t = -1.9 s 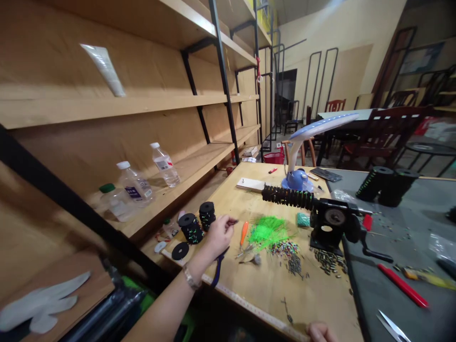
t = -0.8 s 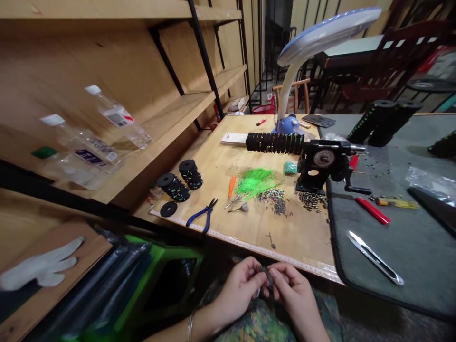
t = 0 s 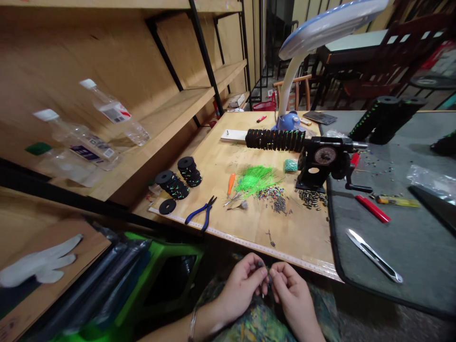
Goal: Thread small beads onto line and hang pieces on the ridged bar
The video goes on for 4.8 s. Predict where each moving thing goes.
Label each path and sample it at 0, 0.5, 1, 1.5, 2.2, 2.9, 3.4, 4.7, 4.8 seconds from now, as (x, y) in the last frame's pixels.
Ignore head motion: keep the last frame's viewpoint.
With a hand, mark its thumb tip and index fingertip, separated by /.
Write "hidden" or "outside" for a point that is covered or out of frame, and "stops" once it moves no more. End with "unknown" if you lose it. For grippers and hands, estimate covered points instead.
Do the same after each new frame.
small bunch of dark beads on wire loops: (265, 274) (262, 271) (261, 271) (264, 272) (263, 278) (261, 276) (256, 263) (252, 282) (252, 282)
left hand: (270, 266)/(263, 272) (268, 267)/(262, 272) (263, 269)/(263, 273) (261, 275)/(265, 278) (272, 291)/(267, 282) (265, 278)/(267, 281) (260, 265)/(261, 266) (265, 272)/(253, 277) (264, 270)/(253, 275)
right hand: (271, 267)/(271, 278) (269, 272)/(272, 288) (268, 270)/(271, 286) (270, 270)/(269, 275) (278, 266)/(279, 276) (275, 268)/(276, 277) (270, 276)/(273, 290) (263, 279)/(265, 288) (264, 278)/(264, 287)

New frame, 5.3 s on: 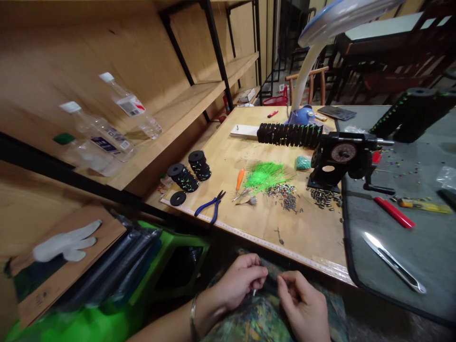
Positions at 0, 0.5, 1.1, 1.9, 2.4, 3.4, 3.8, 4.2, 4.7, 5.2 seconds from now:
small bunch of dark beads on wire loops: (258, 281) (258, 283) (259, 283) (259, 283) (260, 283) (269, 272) (270, 272) (266, 272) (268, 270) (265, 267)
left hand: (271, 270)/(259, 272) (271, 272)/(260, 274) (272, 272)/(260, 274) (270, 271)/(260, 272) (275, 274)/(262, 275) (268, 274)/(268, 279) (267, 274)/(270, 280) (265, 274)/(269, 278) (268, 274)/(268, 277) (269, 271)/(266, 273)
right hand: (276, 280)/(277, 288) (271, 281)/(272, 290) (273, 279)/(274, 288) (273, 279)/(274, 290) (273, 277)/(275, 288) (278, 270)/(268, 269) (279, 266)/(266, 270) (273, 273)/(269, 272) (274, 268)/(274, 272) (281, 264)/(281, 270)

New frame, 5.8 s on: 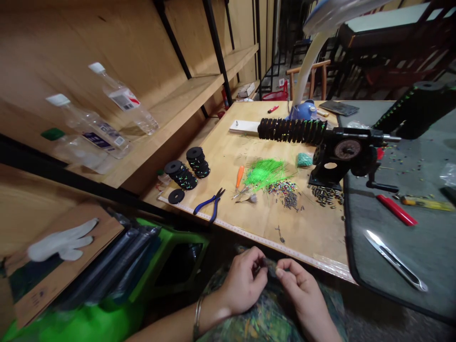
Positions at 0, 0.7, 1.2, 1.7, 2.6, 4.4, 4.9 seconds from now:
small bunch of dark beads on wire loops: (261, 264) (262, 267) (263, 264) (254, 255) (255, 252) (217, 182) (217, 182)
left hand: (266, 269)/(266, 269) (269, 273)/(268, 273) (272, 269)/(274, 271) (259, 255)/(266, 258) (274, 259)/(270, 264) (246, 202)/(251, 198) (254, 210)/(253, 208)
right hand: (277, 268)/(278, 274) (278, 265)/(279, 272) (277, 266)/(275, 269) (268, 278)/(275, 286) (274, 266)/(278, 276) unknown

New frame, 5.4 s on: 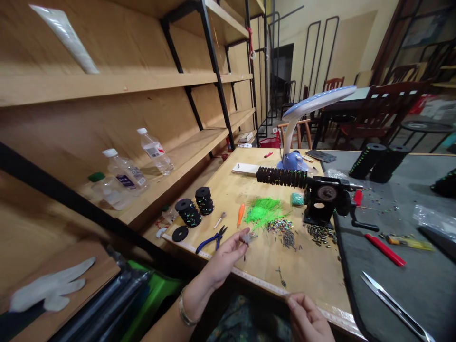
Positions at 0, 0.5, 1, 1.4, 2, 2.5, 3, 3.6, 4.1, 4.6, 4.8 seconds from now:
bunch of gray beads on wire loops: (246, 238) (264, 286) (270, 309) (271, 311) (262, 305) (258, 302) (259, 303) (261, 305) (263, 308) (267, 312) (270, 314)
left hand: (250, 246)/(251, 231) (270, 297)/(266, 298) (276, 322)/(273, 325) (278, 323)/(274, 327) (276, 313)/(269, 321) (272, 308)/(267, 317) (272, 310)/(267, 317) (274, 313)/(269, 322) (278, 314)/(270, 325) (284, 320)/(272, 328) (285, 324)/(275, 331)
right hand: (292, 295)/(289, 308) (292, 302)/(292, 318) (285, 311)/(285, 327) (283, 311)/(284, 323) (281, 314)/(283, 328) (277, 324)/(278, 338) (277, 322)/(277, 338) (277, 322)/(277, 337) (278, 316)/(278, 330) (280, 315)/(281, 327) (283, 311)/(286, 327)

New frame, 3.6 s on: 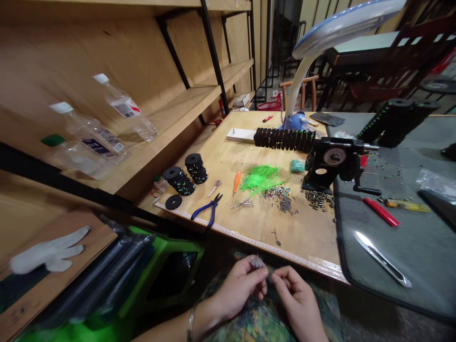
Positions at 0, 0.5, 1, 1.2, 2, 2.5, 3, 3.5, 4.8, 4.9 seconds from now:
bunch of gray beads on wire loops: (257, 263) (260, 266) (263, 269) (266, 270) (260, 264) (261, 265) (263, 267) (265, 269) (268, 276) (268, 276)
left hand: (270, 269)/(264, 275) (274, 270)/(265, 277) (280, 274)/(268, 279) (280, 277)/(270, 281) (275, 269)/(267, 276) (275, 270)/(267, 276) (278, 271)/(268, 277) (280, 275)/(270, 280) (279, 287)/(271, 289) (281, 287)/(271, 288)
right hand: (272, 275)/(272, 285) (274, 272)/(273, 280) (276, 270)/(275, 277) (278, 267)/(280, 277) (282, 267)/(279, 275) (281, 267)/(278, 275) (277, 269)/(273, 273) (276, 269)/(276, 278) (284, 267)/(284, 274) (285, 268)/(286, 275)

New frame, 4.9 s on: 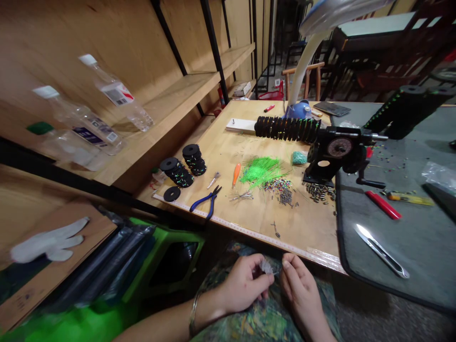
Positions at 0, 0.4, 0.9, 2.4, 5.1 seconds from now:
bunch of gray beads on wire loops: (266, 267) (263, 261) (244, 260) (221, 252) (216, 190)
left hand: (279, 277)/(270, 278) (274, 270)/(268, 274) (257, 265)/(253, 272) (246, 263)/(239, 269) (235, 207)/(236, 207)
right hand: (284, 259)/(285, 266) (282, 261)/(282, 268) (259, 270)/(260, 280) (297, 227)/(290, 222) (293, 254)/(287, 260)

